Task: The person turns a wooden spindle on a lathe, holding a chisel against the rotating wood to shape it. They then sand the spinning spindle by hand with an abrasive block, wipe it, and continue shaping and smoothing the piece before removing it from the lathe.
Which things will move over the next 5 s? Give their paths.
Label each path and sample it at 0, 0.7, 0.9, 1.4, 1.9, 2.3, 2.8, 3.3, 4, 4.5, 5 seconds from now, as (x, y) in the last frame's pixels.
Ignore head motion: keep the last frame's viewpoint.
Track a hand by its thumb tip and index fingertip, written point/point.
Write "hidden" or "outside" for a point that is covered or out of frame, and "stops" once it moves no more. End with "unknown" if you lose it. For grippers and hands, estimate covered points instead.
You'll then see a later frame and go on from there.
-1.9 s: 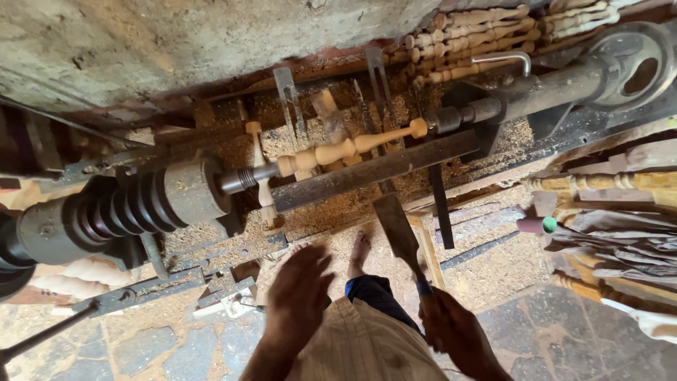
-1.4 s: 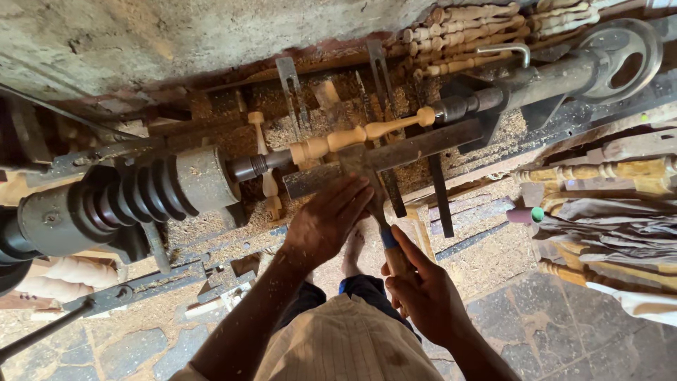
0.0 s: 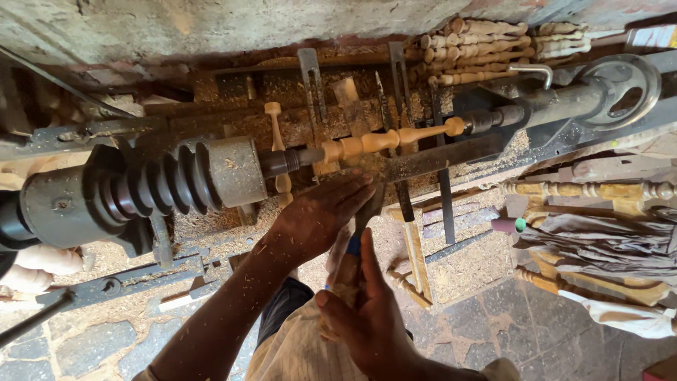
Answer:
wide chisel with wooden handle and blue band: (355, 239) (413, 233) (422, 230) (434, 227) (428, 230) (409, 230) (362, 117) stops
long flat dark steel chisel: (443, 180) (443, 180) (443, 180) (443, 180) (443, 180) (443, 180) (444, 180) (461, 251) (411, 296) (403, 292) (415, 293)
left hand: (345, 212)/(372, 184) (371, 213)/(384, 183) (376, 206)/(390, 182) (377, 208)/(391, 179) (381, 209)/(393, 181) (350, 154)/(342, 136) (367, 146)/(351, 147) (338, 209)/(336, 184) (383, 192)/(401, 181) (379, 187)/(398, 174) (385, 190)/(403, 172)
right hand: (324, 296)/(367, 235) (418, 298)/(412, 225) (427, 295)/(413, 226) (441, 291)/(414, 221) (429, 299)/(412, 230) (399, 272)/(397, 231) (426, 195)/(442, 183) (458, 291)/(453, 299) (413, 366)/(421, 311) (401, 362)/(411, 311) (421, 366)/(427, 308)

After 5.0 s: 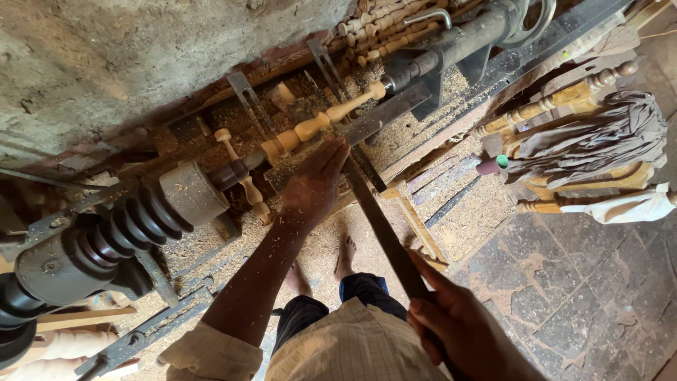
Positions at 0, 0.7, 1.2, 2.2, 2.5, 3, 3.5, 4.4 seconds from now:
long flat dark steel chisel: (389, 243) (400, 228) (379, 233) (429, 200) (451, 167) (454, 156) (429, 192) (417, 208)
left hand: (340, 166)/(347, 145) (346, 163)/(347, 144) (337, 166)/(347, 144) (353, 155)/(348, 140) (352, 155)/(344, 144) (350, 158)/(340, 144) (351, 159)/(345, 145) (344, 158)/(344, 146)
right hand: (413, 304)/(409, 255) (435, 299)/(427, 253) (404, 310)/(405, 265) (481, 263)/(461, 229) (505, 222)/(478, 194) (508, 217)/(476, 191) (485, 276)/(466, 239) (449, 296)/(435, 252)

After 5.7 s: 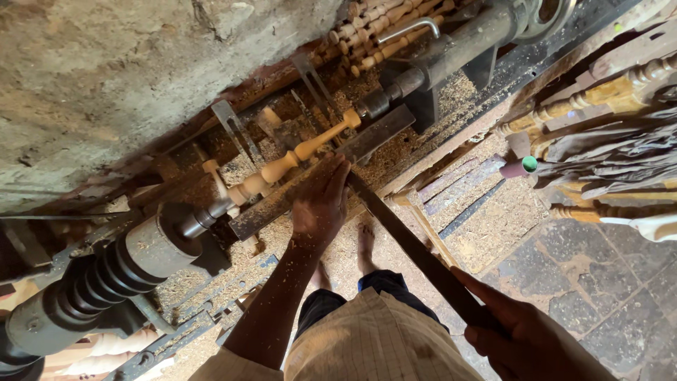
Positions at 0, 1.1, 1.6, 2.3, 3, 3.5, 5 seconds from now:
long flat dark steel chisel: (415, 250) (420, 246) (412, 246) (445, 215) (374, 126) (383, 150) (383, 150)
left hand: (345, 177)/(349, 163) (351, 166)/(358, 153) (353, 164)/(363, 149) (324, 140)/(315, 146) (319, 182)/(316, 167) (342, 295)/(333, 285) (271, 165)/(270, 182)
right hand: (466, 336)/(459, 283) (470, 334)/(466, 280) (450, 337)/(453, 281) (471, 296)/(478, 259) (372, 184)/(368, 169) (308, 170)/(311, 163) (279, 197)/(259, 177)

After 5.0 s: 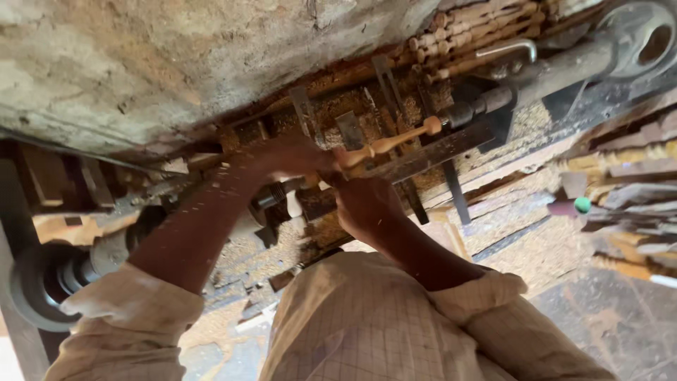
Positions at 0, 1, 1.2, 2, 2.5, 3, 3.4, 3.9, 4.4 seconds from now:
reddish-brown sandpaper strip: (330, 171) (319, 193) (319, 193) (325, 196) (320, 191) (323, 191) (337, 186) (365, 201) (312, 137)
left hand: (340, 156)/(332, 172) (320, 185)/(320, 183) (324, 184)/(319, 189) (328, 187)/(322, 191) (329, 188)/(317, 188) (328, 186)/(326, 184) (340, 177)/(336, 181) (363, 172)/(358, 172) (316, 156)/(317, 161)
right hand: (344, 188)/(328, 164) (318, 230)/(324, 186) (316, 229)/(326, 186) (329, 235)/(333, 192) (306, 221)/(321, 186) (316, 229)/(327, 207) (339, 227)/(344, 184) (407, 212)/(402, 206) (381, 171)/(358, 166)

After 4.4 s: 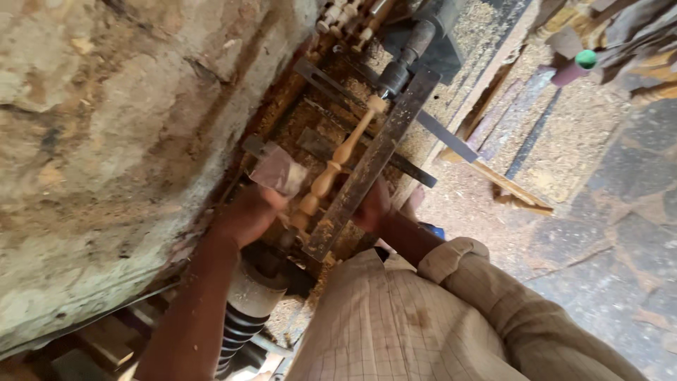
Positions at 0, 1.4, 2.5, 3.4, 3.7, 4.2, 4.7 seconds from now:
reddish-brown sandpaper strip: (281, 175) (308, 156) (287, 153) (291, 157) (321, 153) (314, 157) (261, 161)
left hand: (292, 192)/(299, 192) (316, 179)/(317, 176) (312, 179)/(310, 174) (311, 177)/(302, 172) (315, 180)/(312, 180) (321, 179)/(322, 170) (302, 177)/(295, 174)
right hand: (362, 162)/(339, 170) (348, 173)/(331, 170) (350, 158)/(331, 169) (351, 157)/(330, 162) (352, 157)/(332, 167) stops

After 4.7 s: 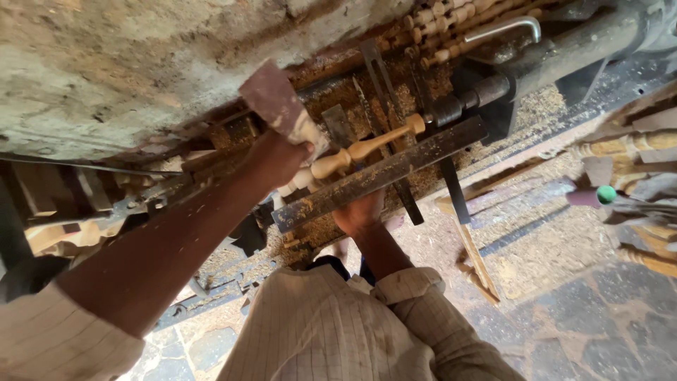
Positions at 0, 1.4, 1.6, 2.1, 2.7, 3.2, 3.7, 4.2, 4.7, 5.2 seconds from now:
reddish-brown sandpaper strip: (284, 110) (326, 162) (319, 151) (318, 130) (361, 135) (348, 131) (326, 127) (308, 127) (289, 83) (342, 121)
left hand: (310, 147)/(306, 141) (298, 170)/(331, 159) (304, 167)/(322, 157) (330, 150)/(345, 136) (340, 132)/(355, 121) (331, 137)/(338, 131) (317, 144)/(319, 142) (310, 150)/(309, 152) (329, 107)/(326, 113) (338, 147)/(327, 109)
right hand: (369, 163)/(342, 161) (360, 155)/(337, 155) (357, 155)/(341, 162) (365, 155)/(346, 152) (368, 161)/(346, 147) (364, 160)/(339, 157) (360, 165)/(331, 162) (360, 165)/(328, 155) (397, 194)/(404, 190) (376, 181)/(371, 155)

